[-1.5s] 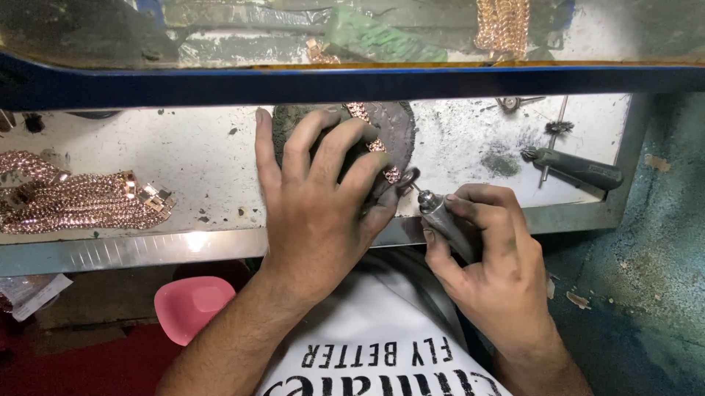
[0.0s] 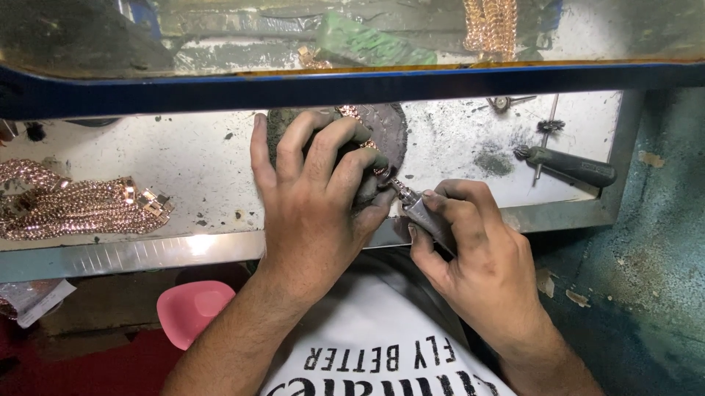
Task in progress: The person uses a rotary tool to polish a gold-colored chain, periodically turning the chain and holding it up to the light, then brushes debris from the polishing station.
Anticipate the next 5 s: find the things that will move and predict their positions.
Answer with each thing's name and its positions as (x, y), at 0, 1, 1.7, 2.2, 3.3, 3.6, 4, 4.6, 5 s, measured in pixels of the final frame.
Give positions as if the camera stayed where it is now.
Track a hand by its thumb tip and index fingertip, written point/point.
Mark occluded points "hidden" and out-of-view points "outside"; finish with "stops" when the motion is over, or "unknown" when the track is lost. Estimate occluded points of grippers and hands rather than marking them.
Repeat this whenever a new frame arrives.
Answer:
gray rotary polishing tool: (428, 221) (474, 206) (476, 169) (462, 136) (437, 228) (430, 225) (428, 223) stops
left hand: (387, 187)/(373, 159) (400, 192)/(378, 153) (394, 198)/(382, 172) (399, 204)/(390, 168) (385, 196)/(373, 164) (386, 199)/(374, 162) (385, 201)/(372, 158) (392, 199)/(372, 157) (393, 199)/(372, 156)
right hand: (409, 229)/(434, 199) (466, 221)/(494, 184) (462, 172)/(483, 136) (449, 149)/(467, 117) (421, 236)/(445, 215) (421, 232)/(439, 213) (420, 232)/(436, 212) (415, 230)/(433, 204) (414, 230)/(432, 204)

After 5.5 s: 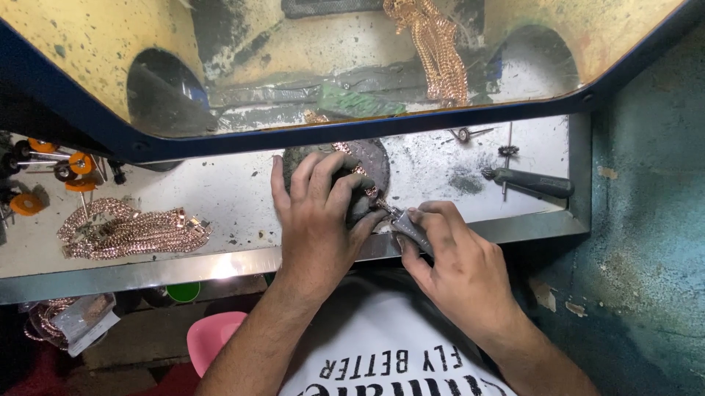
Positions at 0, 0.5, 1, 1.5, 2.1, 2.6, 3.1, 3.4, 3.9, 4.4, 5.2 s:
gray rotary polishing tool: (411, 230) (431, 171) (422, 235) (414, 234) (411, 235) (412, 231) (412, 232) (413, 229) (412, 231) (428, 165) (414, 233)
right hand: (404, 242)/(415, 217) (419, 181)/(437, 154) (410, 246)/(429, 224) (405, 240)/(419, 222) (403, 244)/(415, 221) (400, 240)/(416, 216) (401, 243)/(414, 217) (401, 238)/(416, 212) (400, 239)/(412, 215) (419, 172)/(431, 149) (404, 241)/(415, 222)

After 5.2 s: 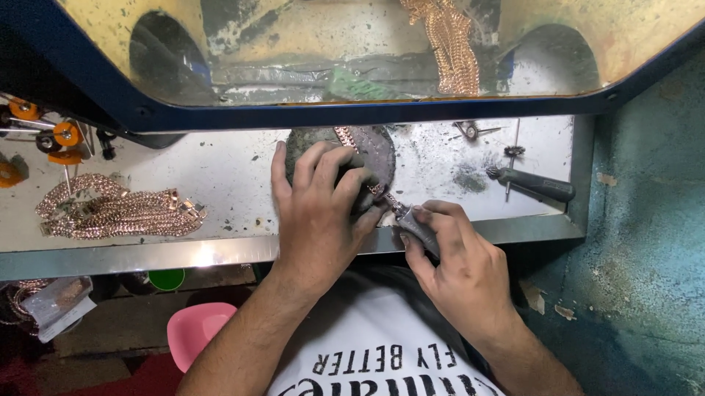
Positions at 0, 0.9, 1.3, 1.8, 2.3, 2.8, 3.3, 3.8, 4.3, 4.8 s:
gray rotary polishing tool: (418, 229) (427, 227) (424, 213) (438, 207) (425, 205) (457, 196) (448, 154) (431, 228) (416, 231) (413, 228)
left hand: (379, 208)/(367, 179) (377, 209)/(371, 179) (356, 177)/(373, 157) (333, 161)/(338, 151) (339, 134)/(324, 112) (390, 199)/(369, 161) (389, 205)/(371, 162) (382, 198)/(366, 172) (377, 213)/(364, 167) (377, 210)/(363, 168)
right hand: (407, 236)/(420, 217) (412, 235)/(426, 211) (400, 220)/(415, 180) (404, 219)/(411, 188) (391, 220)/(415, 198) (435, 204)/(467, 176) (429, 156)/(454, 134) (413, 240)/(436, 205) (400, 235)/(424, 220) (401, 234)/(425, 218)

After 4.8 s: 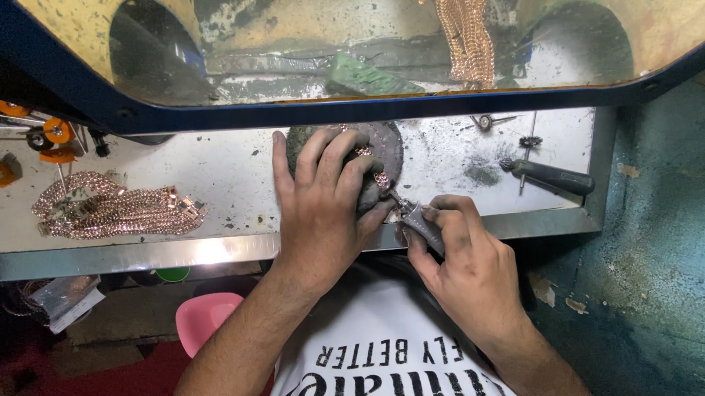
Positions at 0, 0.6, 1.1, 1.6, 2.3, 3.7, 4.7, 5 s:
gray rotary polishing tool: (422, 227) (422, 223) (426, 220) (424, 219) (426, 216) (441, 222) (435, 228) (428, 230)
left hand: (384, 207)/(370, 164) (388, 202)/(371, 165) (388, 206)/(371, 159) (388, 204)/(372, 162) (390, 203)/(370, 160) (386, 197)/(369, 169) (386, 198)/(374, 182) (380, 210)/(372, 173)
right hand: (409, 232)/(434, 217) (408, 231)/(431, 208) (409, 228)/(434, 207) (406, 230)/(429, 204) (409, 225)/(431, 200) (426, 231)/(448, 203) (424, 239)/(447, 218) (419, 239)/(435, 218)

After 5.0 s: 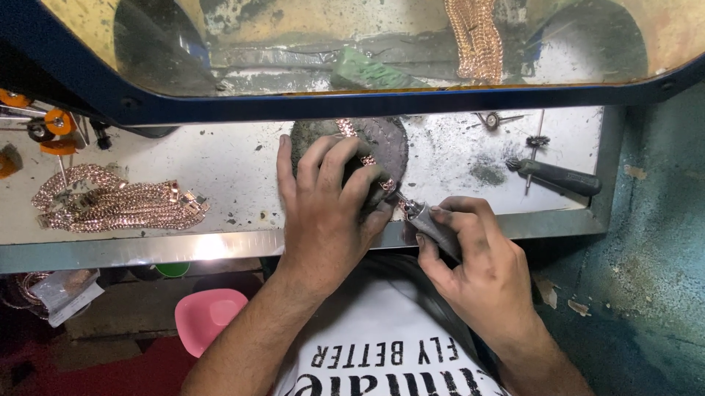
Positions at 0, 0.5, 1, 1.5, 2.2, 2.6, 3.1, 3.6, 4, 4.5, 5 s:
gray rotary polishing tool: (433, 229) (430, 226) (430, 223) (428, 224) (431, 226) (429, 227) (436, 231) (447, 231) (445, 212) (496, 176) (508, 166)
rose-gold link chain: (372, 166) (371, 165) (372, 164) (372, 164) (372, 164) (372, 164) (373, 163) (374, 165) (386, 180) (406, 174) (410, 171)
left hand: (384, 209)/(378, 171) (386, 202)/(378, 170) (384, 203)/(377, 169) (390, 201)/(374, 170) (383, 207)/(374, 169) (383, 206)/(376, 169) (382, 206)/(376, 168) (391, 198)/(378, 171) (370, 183)/(386, 163) (367, 178)/(378, 166) (365, 175)/(381, 159)
right hand: (423, 238)/(440, 217) (421, 237)/(436, 214) (419, 237)/(439, 212) (418, 234)/(433, 210) (419, 241)/(438, 215) (416, 237)/(436, 217) (422, 242)/(444, 221) (432, 237)/(455, 212) (418, 225)/(431, 176) (453, 189)/(455, 174) (469, 172)/(467, 160)

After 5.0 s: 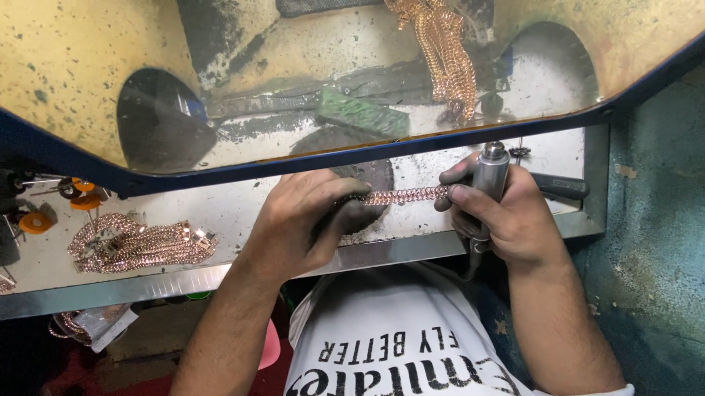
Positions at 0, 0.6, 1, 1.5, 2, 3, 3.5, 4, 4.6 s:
gray rotary polishing tool: (489, 181) (489, 183) (486, 184) (463, 206) (466, 187) (449, 239) (437, 239) (427, 236) (431, 234)
rose-gold link chain: (394, 196) (395, 196) (393, 198) (388, 201) (366, 194) (375, 199) (372, 194) (368, 189) (367, 188)
left hand: (352, 206)/(364, 190) (371, 208)/(370, 182) (368, 207)/(369, 185) (368, 205)/(365, 186) (381, 228)/(364, 202) (402, 201)/(370, 195) (385, 210)/(374, 191) (386, 220)/(372, 189) (389, 214)/(372, 188)
right hand: (452, 191)/(451, 177) (451, 194)/(453, 181) (448, 196)/(452, 183) (435, 217)/(451, 214) (453, 193)/(480, 165) (428, 246)/(460, 228) (422, 249)/(450, 231) (414, 244)/(439, 235) (417, 241)/(442, 229)

